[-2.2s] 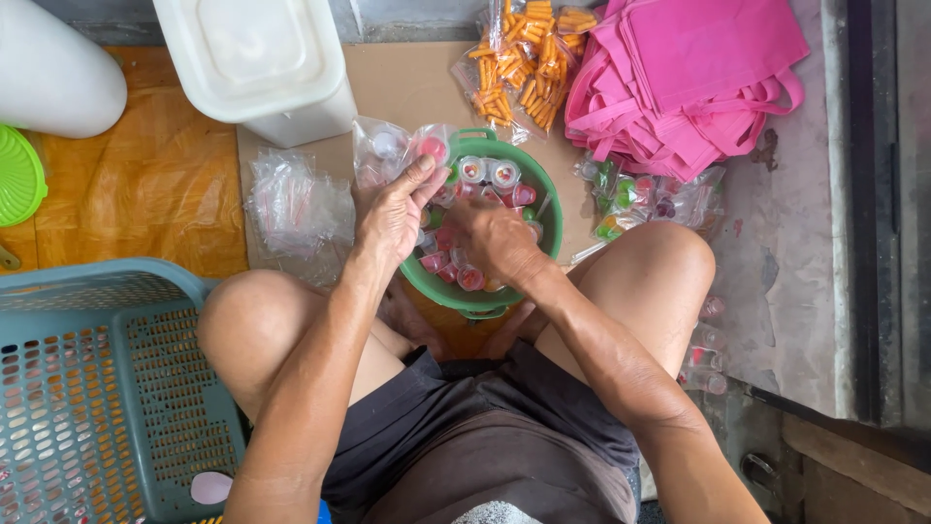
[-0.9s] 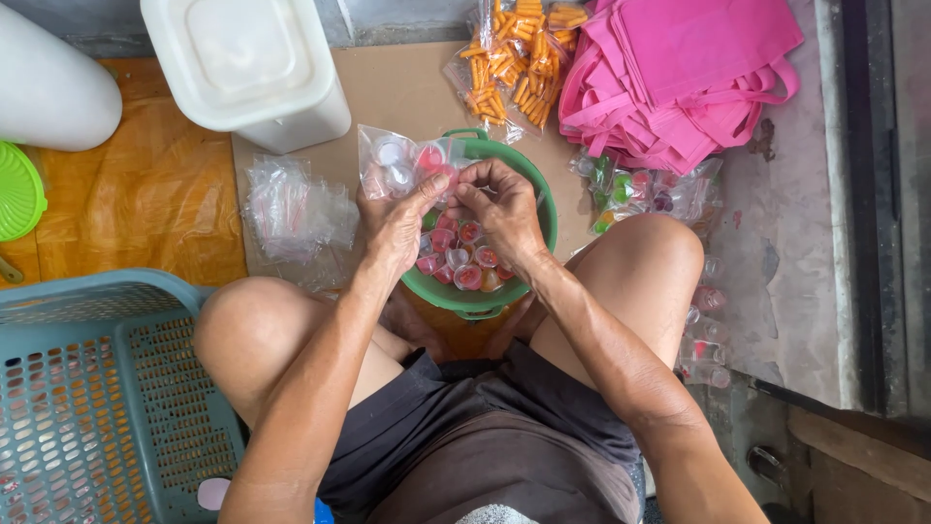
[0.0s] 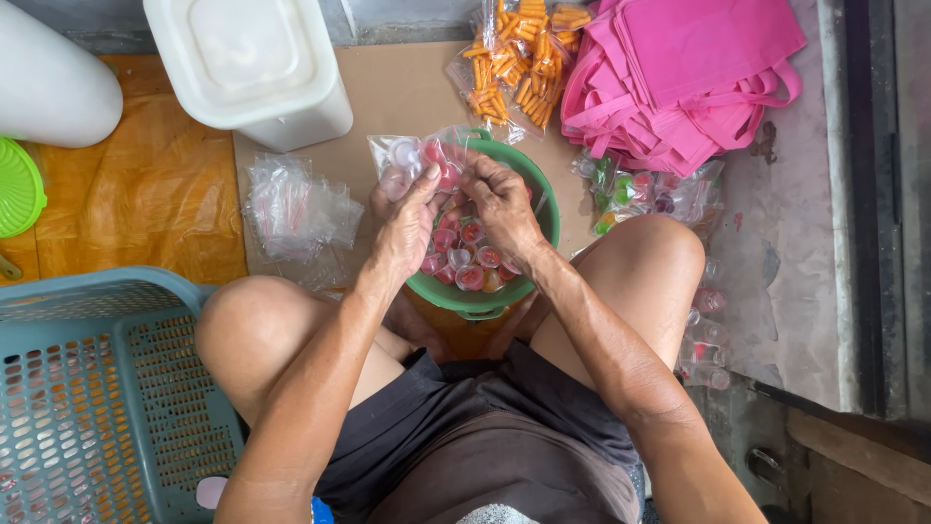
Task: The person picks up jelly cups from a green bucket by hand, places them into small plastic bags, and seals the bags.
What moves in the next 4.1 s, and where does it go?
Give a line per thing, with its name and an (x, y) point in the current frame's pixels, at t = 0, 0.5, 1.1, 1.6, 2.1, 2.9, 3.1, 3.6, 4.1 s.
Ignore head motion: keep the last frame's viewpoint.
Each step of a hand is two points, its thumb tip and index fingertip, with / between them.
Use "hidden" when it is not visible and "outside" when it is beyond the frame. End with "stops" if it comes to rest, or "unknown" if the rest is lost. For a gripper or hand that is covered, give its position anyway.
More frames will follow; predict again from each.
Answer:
small clear zip bag: (417, 164) (417, 161) (454, 178) (457, 193) (461, 198) (466, 206) stops
red jelly cup: (447, 172) (442, 172) (463, 187) (467, 197) (466, 206) (470, 216) stops
left hand: (445, 168)/(426, 167) (440, 174)/(417, 158) (427, 166)/(437, 158) (446, 166)/(454, 174) (459, 176)/(456, 188) (466, 191)/(458, 205) (473, 191)/(457, 210) (469, 188)/(452, 210) (466, 185)/(448, 212)
right hand: (464, 177)/(446, 157) (466, 178)/(458, 171) (490, 159)/(484, 161) (488, 166)/(495, 154) (488, 178)/(479, 160) (486, 197)/(482, 176) (483, 194)/(477, 178) (485, 181)/(478, 170) (476, 195)/(476, 187)

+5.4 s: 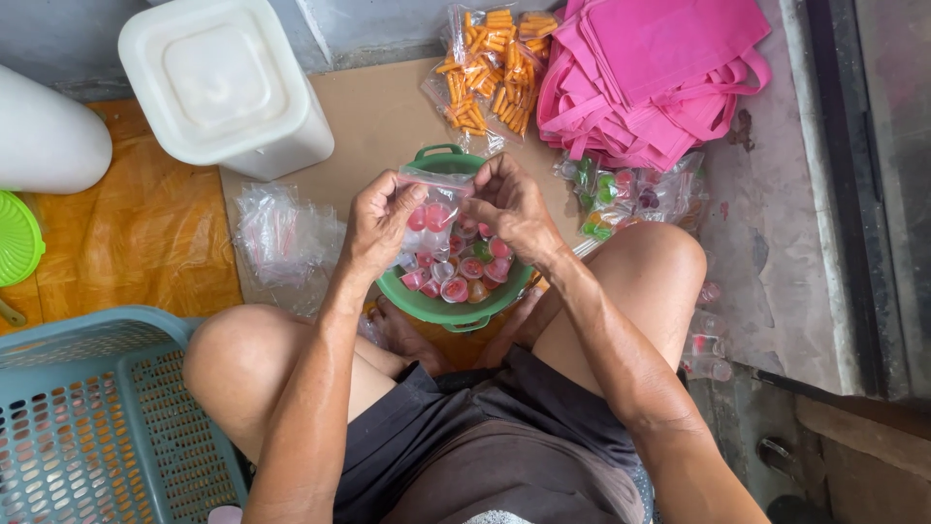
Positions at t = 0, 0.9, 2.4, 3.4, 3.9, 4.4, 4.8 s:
small clear zip bag: (431, 213) (444, 216) (448, 213) (436, 206) (439, 218) (427, 211) (416, 185)
left hand: (421, 187)/(423, 196) (431, 193)/(435, 194) (436, 201)/(412, 178) (407, 192)/(384, 177) (431, 203)/(415, 174) (405, 182)/(383, 174) (366, 167)/(351, 162)
right hand: (462, 206)/(477, 182) (463, 192)/(479, 179) (449, 198)/(471, 181) (457, 194)/(478, 180) (447, 209)/(457, 190) (460, 192)/(481, 176) (422, 229)/(430, 199)

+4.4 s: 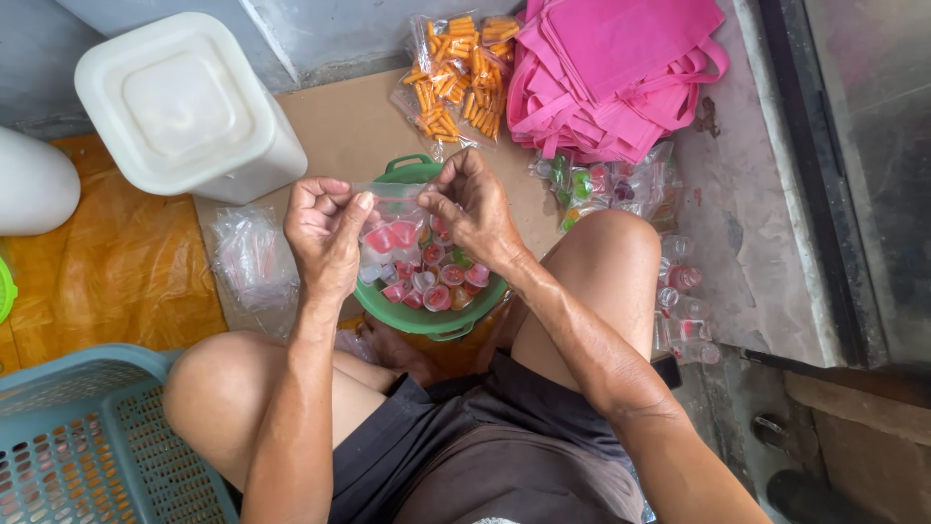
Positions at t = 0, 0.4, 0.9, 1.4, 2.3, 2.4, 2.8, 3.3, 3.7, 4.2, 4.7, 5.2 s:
small clear zip bag: (390, 223) (376, 198) (728, 78) (650, 174) hidden hidden hidden hidden hidden hidden hidden hidden
small clear zip bag: hidden hidden hidden hidden (231, 261) (241, 260) (257, 260) (195, 213) (323, 200) (332, 196) (325, 196) (365, 210)
red jelly cup: (403, 233) (395, 212) (711, 98) (658, 169) hidden hidden hidden hidden hidden hidden hidden hidden
left hand: (364, 196)/(341, 189) (324, 184)/(308, 181) (340, 190)/(317, 176) (349, 194)/(322, 175) (258, 237)/(256, 238) (279, 255)/(272, 255) (282, 272)/(278, 275) (192, 231)/(198, 236) (286, 221)/(322, 229) (372, 209)/(359, 200) (356, 194)/(351, 204) (404, 217)/(393, 209)
right hand: (420, 201)/(440, 182) (383, 242)/(390, 211) (697, 106)/(710, 88) (666, 193)/(658, 190) (506, 169)/(513, 155) (509, 167)/(517, 154) (506, 192)/(519, 163) (471, 192)/(472, 159) (398, 198)/(402, 172) (417, 174)/(420, 194) (461, 250)/(458, 244) (416, 230)/(428, 217)

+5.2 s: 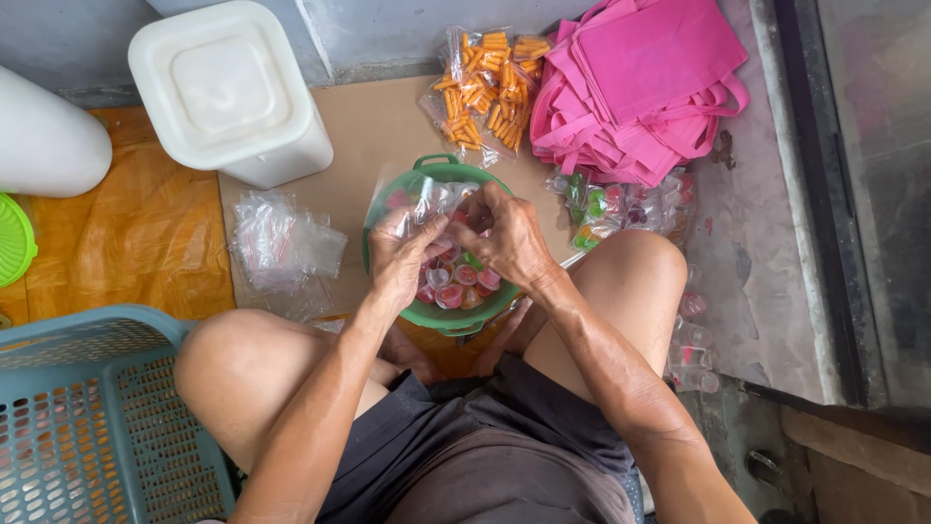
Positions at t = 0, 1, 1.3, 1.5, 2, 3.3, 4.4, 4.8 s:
small clear zip bag: (412, 204) (414, 194) (411, 199) (397, 194) (409, 196) (392, 190) (409, 196) (406, 197)
red jelly cup: (457, 218) (438, 197) (420, 193) (406, 185) (420, 192) (401, 186) (418, 192) (413, 192)
red jelly cup: hidden hidden hidden (488, 273) (487, 249) hidden (441, 205) (430, 209)
left hand: (446, 215)/(435, 207) (422, 203)/(420, 194) (423, 199)/(414, 190) (410, 192)/(402, 191) (432, 210)/(413, 188) (432, 200)/(407, 178) (428, 200)/(408, 183) (422, 196)/(399, 185)
right hand: (457, 229)/(470, 218) (452, 212)/(456, 206) (451, 211)/(438, 209) (481, 231)/(477, 220) (484, 266)/(478, 238) (431, 216)/(434, 197) stops

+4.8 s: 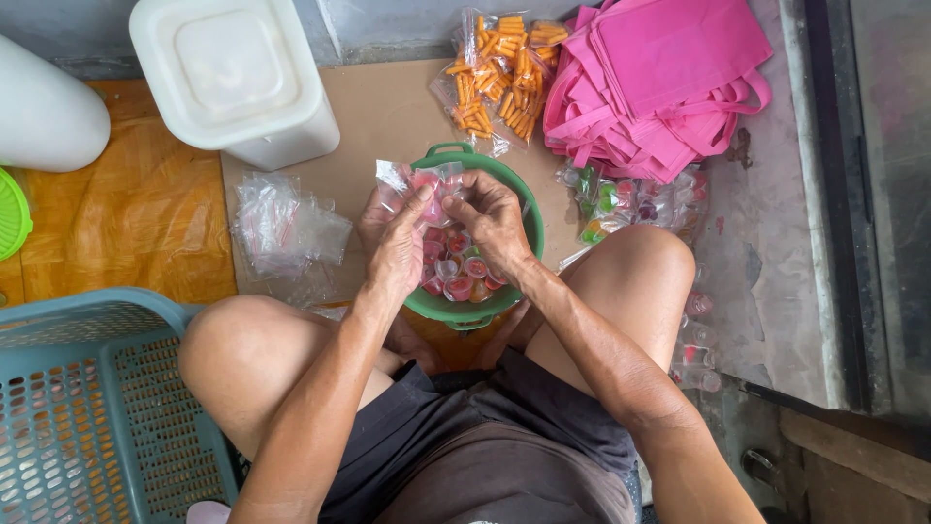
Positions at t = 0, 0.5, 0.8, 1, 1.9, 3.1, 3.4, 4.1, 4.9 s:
small clear zip bag: (417, 188) (413, 191) (416, 188) (413, 191) (411, 197) (386, 181) (389, 181) (415, 189) (363, 171)
red jelly cup: (425, 182) (413, 187) (406, 187) (405, 187) (401, 181) (358, 172) (360, 171) (386, 178) (334, 160)
red jelly cup: (442, 201) (431, 204) (431, 209) (428, 208) hidden (368, 195) (367, 197) (388, 203) (344, 187)
white jelly cup: hidden hidden hidden hidden hidden hidden hidden (455, 194) (371, 162)
left hand: (434, 187)/(410, 175) (389, 179)/(387, 182) (422, 186)/(399, 168) (427, 189)/(400, 166) (417, 183)/(406, 165) (403, 176)/(377, 165) (405, 175)/(380, 166) (434, 186)/(404, 173) (395, 170)/(356, 160)
right hand: (444, 203)/(447, 193) (443, 200)/(442, 201) (449, 200)/(442, 192) (449, 207)/(428, 194) (453, 222)/(431, 212) (452, 275)/(444, 264) (441, 277)/(428, 256) (457, 215)/(462, 191) (409, 233)/(410, 228)

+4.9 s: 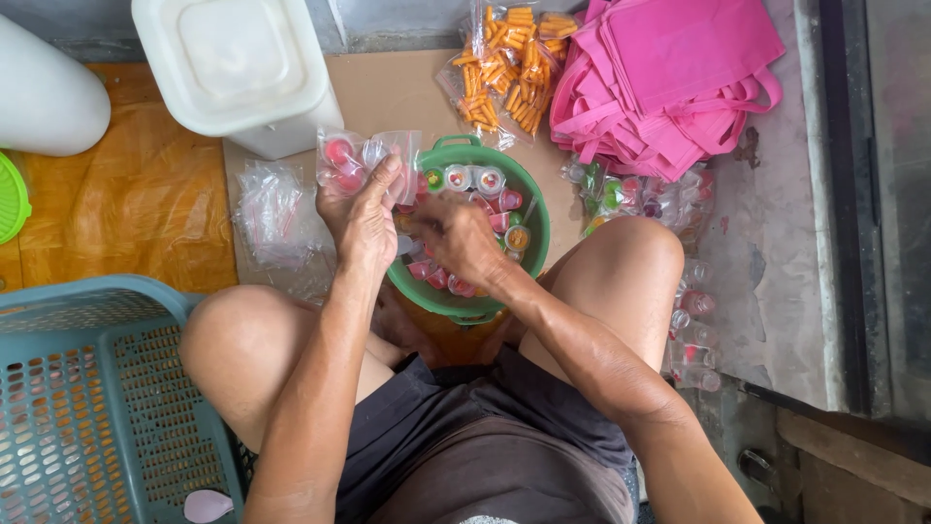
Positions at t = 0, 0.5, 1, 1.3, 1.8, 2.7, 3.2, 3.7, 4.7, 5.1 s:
small clear zip bag: (368, 163) (376, 165) (389, 166) (395, 169) (393, 162) (392, 166) (388, 166) (409, 177) (418, 171) (456, 206)
red jelly cup: (339, 151) (347, 153) (363, 156) (369, 157) (366, 150) (368, 154) (364, 156) (384, 163) (393, 168) (444, 233)
red jelly cup: (349, 179) (357, 180) (371, 185) (376, 186) (373, 178) (376, 179) (372, 180) (390, 188) (389, 196) (468, 231)
white jelly cup: (377, 154) (385, 156) (399, 160) (405, 162) (404, 155) (402, 159) (398, 159) (415, 171) (425, 164) (447, 211)
white jelly cup: hidden hidden hidden hidden hidden hidden (450, 221) (448, 189) (437, 189) (469, 207)
left hand: (400, 163)/(361, 152) (408, 163)/(368, 151) (418, 167)/(381, 153) (424, 172)/(392, 158) (411, 171)/(383, 153) (425, 174)/(388, 157) (419, 171)/(385, 155) (439, 185)/(401, 160) (424, 181)/(408, 168) (451, 185)/(450, 179)
right hand: (414, 228)/(415, 223) (408, 262)/(407, 245) (456, 222)/(459, 201) (461, 203)/(454, 194) (422, 253)/(412, 258) (416, 283)/(408, 259) (445, 220)/(447, 198) (459, 182)/(463, 187) (461, 184)/(456, 191) (476, 181)/(472, 167)

